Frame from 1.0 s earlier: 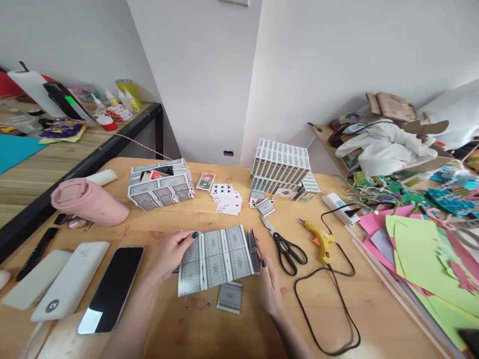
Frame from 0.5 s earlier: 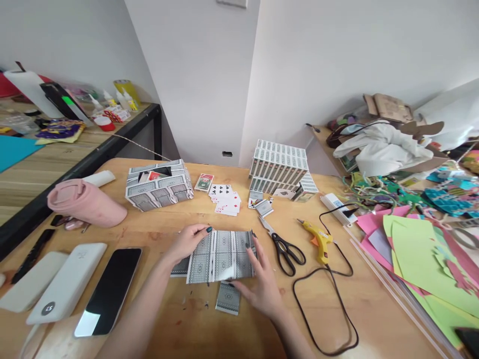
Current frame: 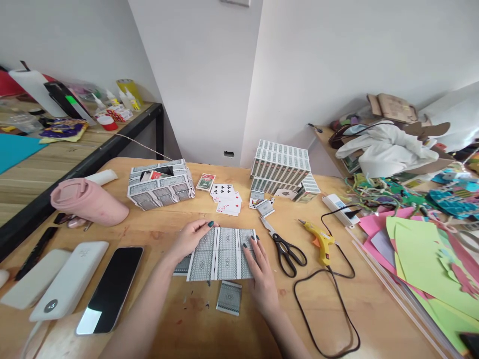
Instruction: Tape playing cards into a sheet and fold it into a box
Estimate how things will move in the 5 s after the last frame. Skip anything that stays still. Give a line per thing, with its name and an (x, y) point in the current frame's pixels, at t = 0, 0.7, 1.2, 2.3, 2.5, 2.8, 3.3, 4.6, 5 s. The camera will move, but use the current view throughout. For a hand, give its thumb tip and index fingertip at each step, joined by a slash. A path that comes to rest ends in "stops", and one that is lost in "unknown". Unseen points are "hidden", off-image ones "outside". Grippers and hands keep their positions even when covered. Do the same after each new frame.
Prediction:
large playing-card sheet with end flaps: (183, 265) (221, 259) (221, 261) (223, 258) (220, 240) (218, 229) (219, 218) (210, 245) (209, 248)
playing-card panel with square tabs: (221, 253) (222, 250) (224, 251) (224, 237) (222, 221) (221, 211) (246, 199) (233, 211) (228, 214)
left hand: (211, 225)/(215, 225) (193, 242)/(199, 236) (195, 251)/(196, 231) (198, 250)/(202, 231) (199, 230)/(203, 214) (200, 216)/(203, 206) (199, 216)/(195, 201) (190, 212)/(187, 204) (184, 210)/(181, 207)
right hand: (256, 270)/(244, 250) (257, 269)/(247, 246) (255, 271)/(246, 246) (250, 259)/(242, 236) (244, 240)/(239, 220) (241, 228)/(238, 210) (249, 219)/(248, 208) (246, 223)/(245, 225) (236, 231)/(234, 234)

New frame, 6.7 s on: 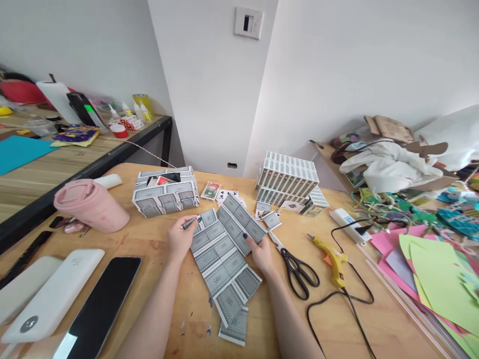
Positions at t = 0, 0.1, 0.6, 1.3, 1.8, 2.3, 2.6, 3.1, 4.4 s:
large playing-card sheet with end flaps: (219, 261) (219, 261) (216, 259) (218, 273) stops
playing-card panel with square tabs: (242, 219) (243, 218) (246, 217) (233, 219) (236, 246) (237, 246) (237, 245) (244, 238) (238, 239)
narrow playing-card strip: (233, 229) (234, 228) (235, 230) (216, 227) (219, 243) (219, 242) (219, 241) (204, 236) (208, 238)
left hand: (197, 220)/(197, 218) (196, 220)/(196, 218) (187, 216)/(182, 212) (215, 221)/(215, 215) (223, 225)/(220, 233) (217, 223)/(219, 229) (216, 223)/(217, 230) (203, 219)/(206, 224) (207, 220)/(209, 224)
right hand: (247, 235)/(245, 227) (248, 234)/(246, 228) (251, 231)/(252, 224) (237, 245)/(233, 235) (244, 229)/(241, 231) (248, 227)/(245, 236) (248, 227)/(246, 237) (256, 224)/(251, 231) (248, 228)/(244, 229)

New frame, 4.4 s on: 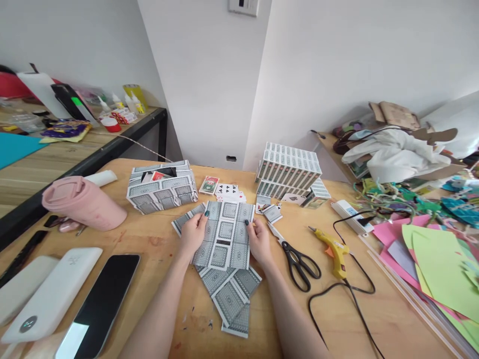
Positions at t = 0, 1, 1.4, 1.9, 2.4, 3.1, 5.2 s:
playing-card panel with square tabs: (238, 234) (237, 236) (237, 235) (239, 232) (240, 219) (240, 219) (248, 256)
narrow playing-card strip: (207, 234) (207, 233) (207, 232) (207, 232) (211, 228) (227, 212) (237, 198)
left hand: (205, 216)/(208, 220) (205, 216)/(206, 218) (204, 215)/(206, 220) (204, 215)/(206, 218) (206, 214)/(207, 212) (219, 215)/(217, 208) (239, 246)/(234, 252)
right hand: (247, 223)/(243, 224) (246, 224)/(242, 226) (247, 223)/(243, 225) (250, 222)/(246, 220) (230, 239)/(230, 245) (243, 228)/(241, 238) (277, 247)/(270, 246)

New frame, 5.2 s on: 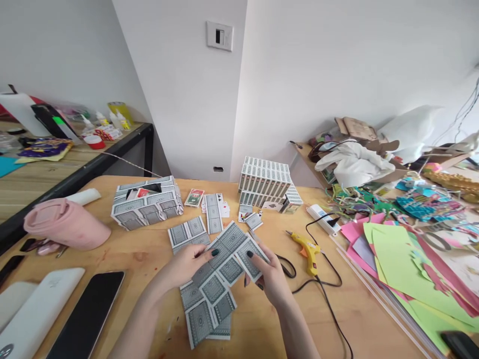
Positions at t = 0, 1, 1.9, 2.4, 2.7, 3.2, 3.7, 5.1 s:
playing-card panel with square tabs: (226, 261) (216, 278) (220, 276) (221, 277) (221, 277) (222, 279) (221, 280) (222, 266)
left hand: (218, 253)/(215, 260) (218, 242)/(217, 224) (220, 242)/(220, 224) (224, 244)/(221, 225) (224, 245)/(222, 225) (224, 245)/(221, 227) (223, 245)/(221, 228) (217, 239)/(213, 221)
right hand: (249, 251)/(245, 251) (240, 252)/(244, 264) (245, 247)/(250, 259) (243, 246)/(248, 261) (242, 245)/(248, 260) (243, 247)/(247, 259) (242, 248)/(248, 261) (226, 265)/(223, 258)

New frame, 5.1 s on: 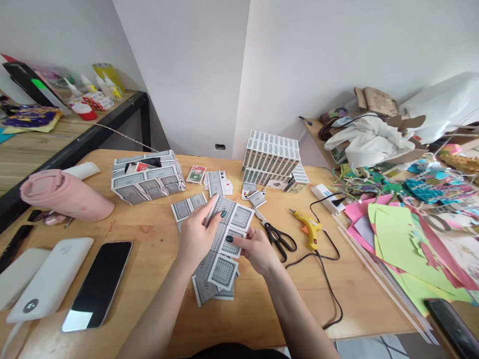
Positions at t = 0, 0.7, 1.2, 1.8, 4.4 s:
large playing-card sheet with end flaps: (189, 209) (189, 209) (189, 209) (189, 209) (204, 244)
playing-card panel with square tabs: (225, 240) (225, 237) (200, 231) (221, 221) hidden
left hand: (220, 214)/(216, 197) (218, 213)/(213, 195) (195, 222)/(193, 219) (216, 228)/(218, 226) (201, 226)/(201, 217)
right hand: (230, 239)/(227, 232) (233, 239)/(228, 233) (246, 224)/(241, 232) (233, 239)/(231, 240) unknown

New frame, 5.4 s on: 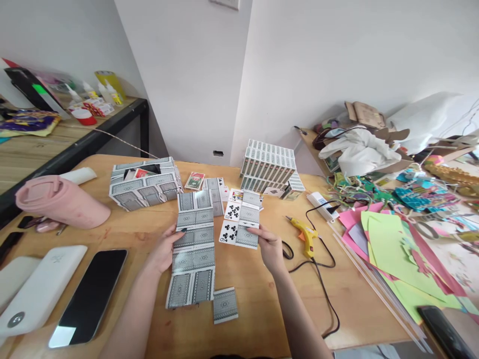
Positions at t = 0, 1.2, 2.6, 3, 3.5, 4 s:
large playing-card sheet with end flaps: (194, 248) (196, 256) stops
playing-card panel with square tabs: (241, 218) (233, 249) (241, 252) (241, 249) (240, 249) (237, 252)
left hand: (188, 234)/(188, 224) (192, 228)/(191, 225) (195, 224)/(197, 220) stops
right hand: (255, 234)/(248, 232) (238, 229)/(234, 228) (244, 222)/(241, 223) (244, 221)/(242, 221) (244, 224)/(242, 221) (243, 225)/(239, 220)

